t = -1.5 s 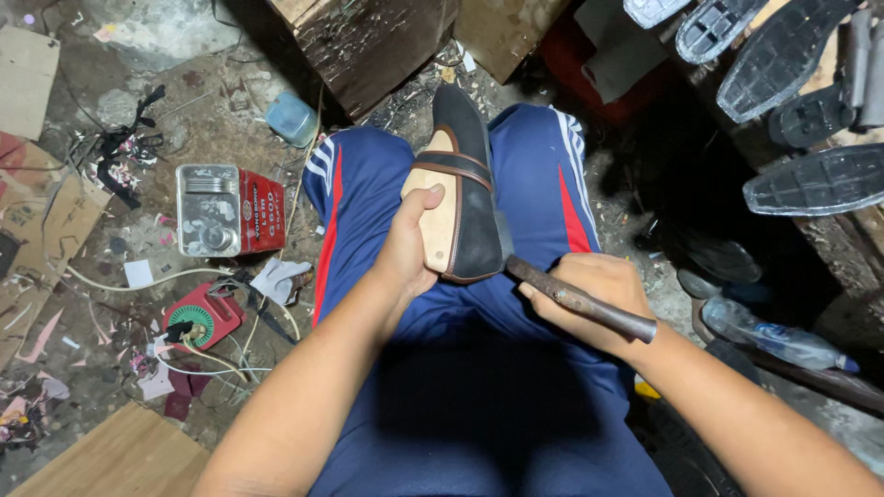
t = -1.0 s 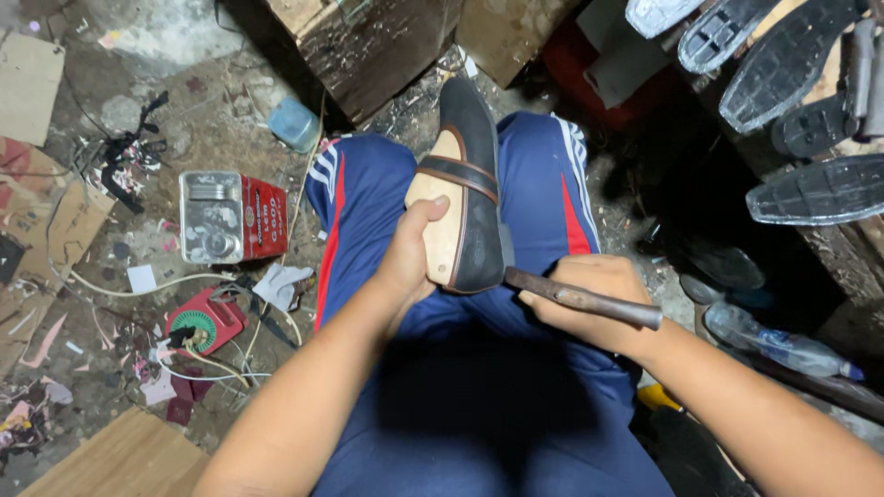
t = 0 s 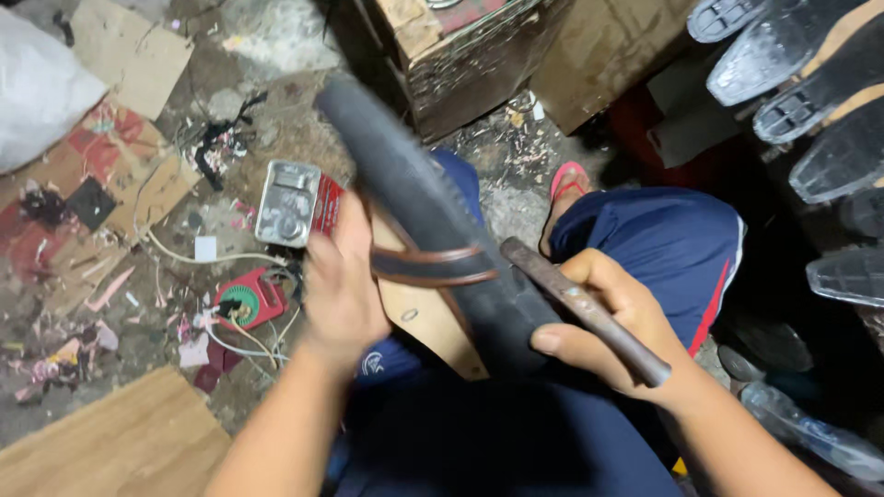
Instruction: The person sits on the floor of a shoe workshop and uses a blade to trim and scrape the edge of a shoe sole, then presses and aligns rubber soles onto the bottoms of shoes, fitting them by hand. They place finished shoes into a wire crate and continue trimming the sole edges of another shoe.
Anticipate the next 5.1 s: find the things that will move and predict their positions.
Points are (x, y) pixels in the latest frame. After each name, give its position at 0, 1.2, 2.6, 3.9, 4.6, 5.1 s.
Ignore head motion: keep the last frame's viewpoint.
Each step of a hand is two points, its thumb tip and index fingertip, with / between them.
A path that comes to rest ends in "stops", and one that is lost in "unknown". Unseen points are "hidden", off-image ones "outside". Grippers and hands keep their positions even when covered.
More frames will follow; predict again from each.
black shoe with brown-trimmed strap on a wooden last: (431, 248) (408, 254) (428, 240) (426, 251) (429, 243) (429, 243)
cobbler's hammer with wooden handle: (583, 309) (534, 340) (536, 311) (545, 289) (519, 288) (514, 295)
left hand: (312, 248)/(390, 171) (386, 177)/(380, 178) (447, 174)/(413, 161) (429, 187)/(409, 161) (409, 141)/(409, 141) (411, 143)/(410, 138)
right hand: (532, 337)/(549, 299) (494, 327)/(520, 321) (493, 324)/(533, 311) (495, 296)/(531, 302) (474, 274)/(507, 280) (469, 276)/(500, 278)

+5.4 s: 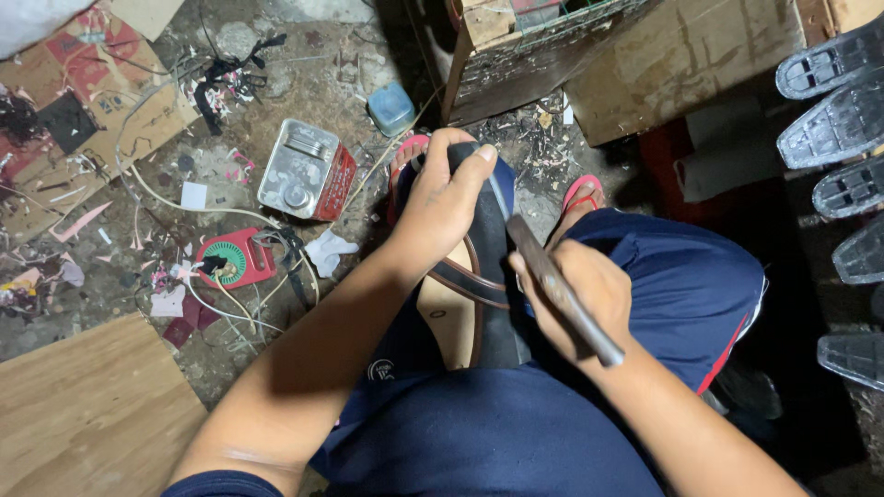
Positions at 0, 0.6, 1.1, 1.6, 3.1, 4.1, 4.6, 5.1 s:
black shoe with brown-trimmed strap on a wooden last: (475, 262) (485, 266) (518, 314) (570, 359) (532, 372) (586, 342) (592, 320) (597, 318)
cobbler's hammer with wooden handle: (561, 291) (561, 213) (677, 283) (687, 433) (708, 399) (762, 430) (764, 402) (757, 442)
left hand: (487, 151)/(475, 145) (468, 149)/(476, 155) (512, 231)/(535, 191) (587, 305)/(593, 237) (575, 256)/(572, 287) (632, 390)/(649, 307) (590, 366)/(606, 282) (591, 367)/(605, 282)
right hand: (510, 261)/(547, 276) (518, 220)/(530, 209) (623, 260)/(632, 268) (619, 391)/(652, 403) (591, 375)/(626, 369) (679, 431)/(692, 393) (708, 395)/(732, 357) (692, 409)/(710, 401)

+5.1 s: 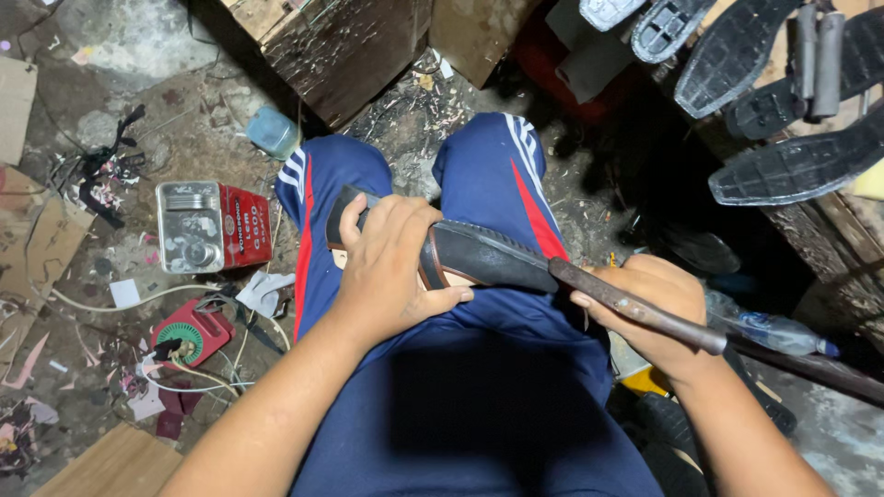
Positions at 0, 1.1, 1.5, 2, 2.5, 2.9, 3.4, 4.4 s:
black shoe with brown-trimmed strap on a wooden last: (449, 253) (413, 259) (413, 260) (402, 184) (403, 185) (405, 180) (414, 188) (422, 187)
cobbler's hammer with wooden handle: (633, 305) (540, 256) (541, 262) (513, 270) (547, 210) (473, 241) (445, 188) (840, 292)
left hand: (467, 300)/(437, 215) (367, 200)/(340, 204) (371, 209)/(339, 212) (335, 174)/(305, 154) (339, 186)/(312, 170) (344, 190)/(312, 172) (349, 196)/(321, 176) (349, 188)/(329, 170)
right hand: (571, 299)/(583, 285) (489, 276)/(505, 257) (491, 288)/(514, 269) (501, 299)/(498, 258) (477, 274)/(501, 256) (441, 271)/(421, 212) (461, 256)/(480, 219) (711, 259)/(714, 255)

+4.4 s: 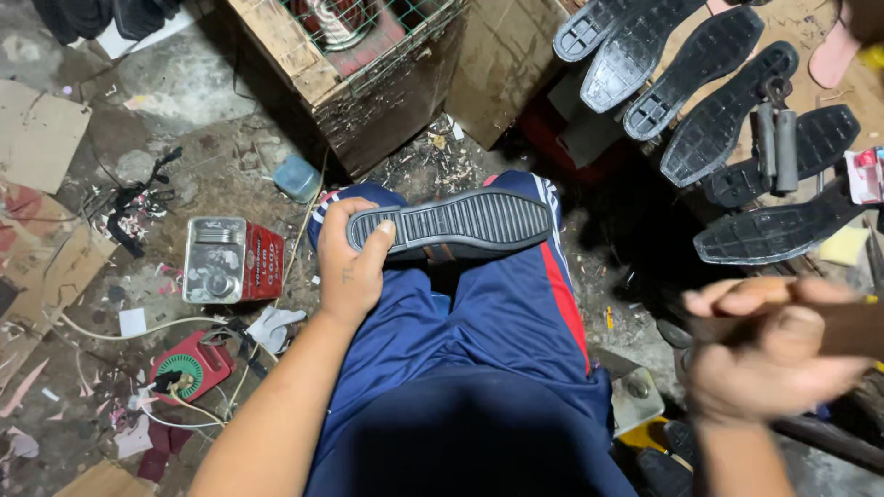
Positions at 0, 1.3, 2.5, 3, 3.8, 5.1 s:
black shoe with brown-trimmed strap on a wooden last: (447, 231) (407, 286) (359, 294) (384, 314) (382, 323) (392, 327)
cobbler's hammer with wooden handle: (801, 329) (480, 211) (550, 295) (549, 315) (533, 337) (536, 336)
left hand: (385, 227)/(369, 211) (391, 228)/(390, 204) (342, 190)/(356, 163) (376, 205)/(382, 174) (363, 206)/(378, 187) (362, 197)/(376, 193)
right hand: (696, 299)/(699, 296) (451, 242)/(463, 236) (553, 316)/(565, 293) (555, 343)/(565, 319) (533, 369)/(549, 348) (535, 372)/(552, 343)

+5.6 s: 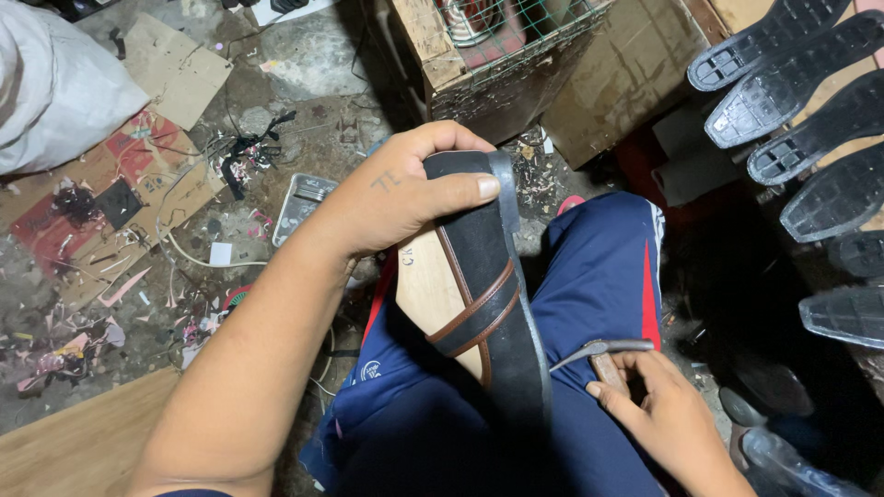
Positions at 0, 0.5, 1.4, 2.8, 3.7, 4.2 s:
black shoe with brown-trimmed strap on a wooden last: (472, 293) (473, 290) (448, 230) (534, 295) (493, 240) (516, 286)
cobbler's hammer with wooden handle: (599, 353) (599, 353) hidden hidden (603, 342) (660, 382)
left hand: (489, 189)/(494, 163) (493, 206)/(500, 150) (475, 273)/(467, 183) (428, 224)/(406, 214) (467, 255)/(515, 229) (504, 270)/(534, 267)
right hand: (590, 386)/(615, 369) (593, 386)/(617, 369) (540, 353)/(549, 314) (607, 352)/(620, 265) (547, 370)/(567, 316) (636, 380)/(658, 368)

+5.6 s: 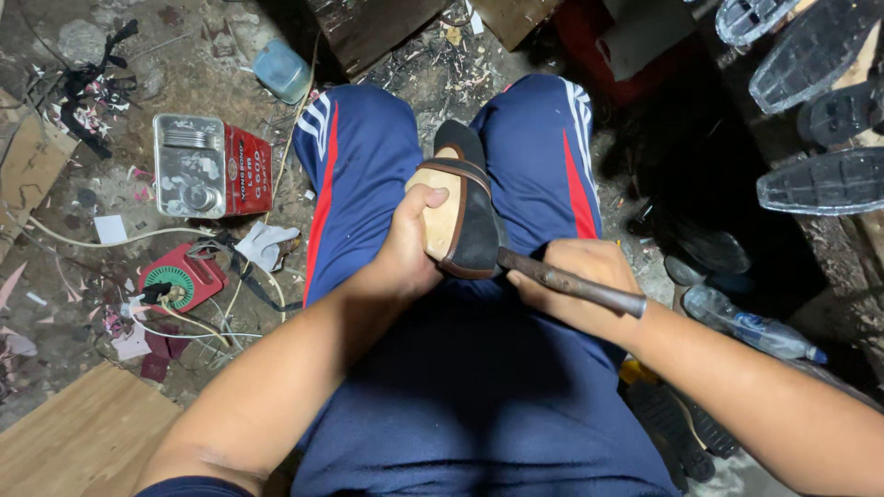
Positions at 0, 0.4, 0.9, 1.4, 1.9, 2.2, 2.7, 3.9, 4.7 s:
black shoe with brown-trimmed strap on a wooden last: (459, 204) (460, 212) (456, 199) (460, 198) (461, 208) (436, 206) (418, 224) (451, 213) (468, 263)
cobbler's hammer with wooden handle: (569, 283) (568, 318) (552, 295) (541, 307) (557, 315) (592, 282) (581, 299) (603, 299) (603, 299)
left hand: (442, 194)/(477, 178) (436, 195)/(470, 177) (436, 173)/(471, 160) (440, 170)/(480, 170) (428, 177)/(472, 172) (368, 189)/(436, 149) (336, 215)/(417, 162) (418, 337)/(502, 202) (432, 210)/(431, 126)
right hand: (517, 281)/(548, 283) (517, 303)/(557, 310) (504, 281)/(545, 286) (502, 280)/(545, 293) (511, 295)/(553, 304) (573, 308)/(600, 289) (560, 323)/(596, 304) (554, 349)/(540, 291) (558, 369)/(534, 294)

